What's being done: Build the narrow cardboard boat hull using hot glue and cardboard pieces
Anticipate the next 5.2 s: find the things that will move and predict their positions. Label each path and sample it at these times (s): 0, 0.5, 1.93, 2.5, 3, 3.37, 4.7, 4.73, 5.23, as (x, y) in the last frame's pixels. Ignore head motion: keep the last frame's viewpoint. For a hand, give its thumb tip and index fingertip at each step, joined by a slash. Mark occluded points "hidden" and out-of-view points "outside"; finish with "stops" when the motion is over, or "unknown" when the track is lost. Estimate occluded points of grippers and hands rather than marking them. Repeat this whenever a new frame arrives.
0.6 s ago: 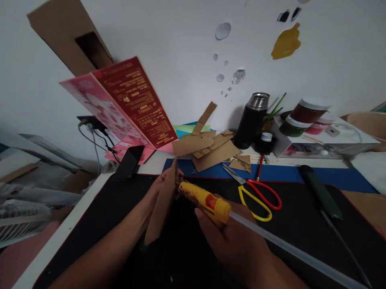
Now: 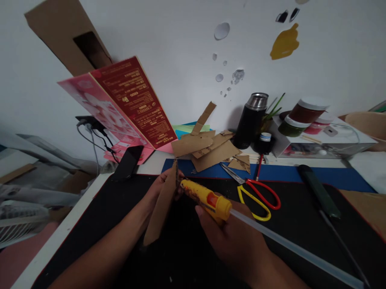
yellow hot glue gun: (207, 199) (209, 197) (213, 192) (214, 191) stops
left hand: (177, 181)/(181, 177) (179, 183)/(184, 178) (180, 186)/(183, 185) (178, 187)/(185, 186) (176, 186)/(186, 194) (176, 182)/(188, 196) unknown
right hand: (199, 207)/(196, 212) (200, 204)/(197, 208) (204, 198)/(204, 208) (204, 198)/(200, 204) (204, 199)/(198, 214) (202, 199)/(198, 220) (203, 198)/(196, 204) stops

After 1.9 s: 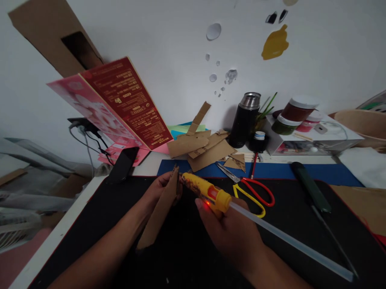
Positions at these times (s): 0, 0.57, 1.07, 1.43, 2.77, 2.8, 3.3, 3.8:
left hand: (175, 187)/(179, 185) (173, 188)/(181, 187) (172, 187)/(182, 194) (171, 183)/(184, 196) unknown
right hand: (199, 198)/(199, 208) (199, 198)/(195, 204) (198, 199)/(193, 214) (197, 199)/(193, 220) (198, 198)/(191, 204) (197, 198)/(191, 204) (197, 198)/(190, 202) (194, 201)/(189, 214)

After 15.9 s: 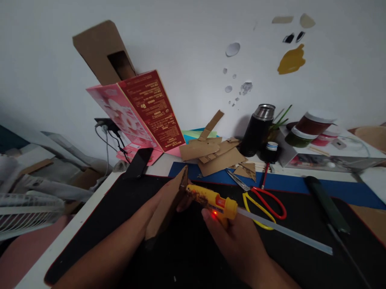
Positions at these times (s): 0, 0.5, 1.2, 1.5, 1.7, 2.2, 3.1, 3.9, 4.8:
yellow hot glue gun: (213, 200) (221, 195) (222, 191) stops
left hand: (180, 185)/(183, 199) (182, 182)/(195, 195) (182, 184)/(196, 199) (184, 186)/(196, 200) (185, 187)/(196, 201) (187, 190)/(197, 202) (188, 185)/(198, 200) stops
right hand: (203, 209)/(195, 214) (208, 203)/(209, 216) (211, 199)/(216, 220) (210, 200)/(218, 224) (209, 200)/(216, 221) (209, 199)/(217, 222) (210, 197)/(209, 213) stops

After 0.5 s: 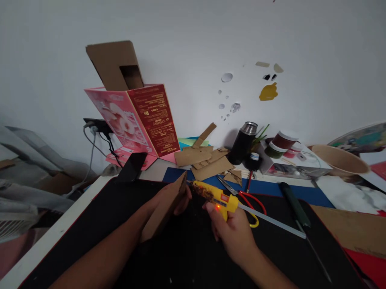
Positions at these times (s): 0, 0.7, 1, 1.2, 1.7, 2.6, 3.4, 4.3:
left hand: (180, 186)/(190, 198) (181, 187)/(192, 201) (182, 189)/(192, 203) (183, 190)/(192, 204) (185, 192)/(192, 204) (185, 188)/(193, 202) stops
right hand: (206, 202)/(204, 216) (208, 199)/(211, 219) (207, 200)/(212, 222) (206, 200)/(210, 219) (207, 198)/(212, 220) (208, 197)/(205, 213) stops

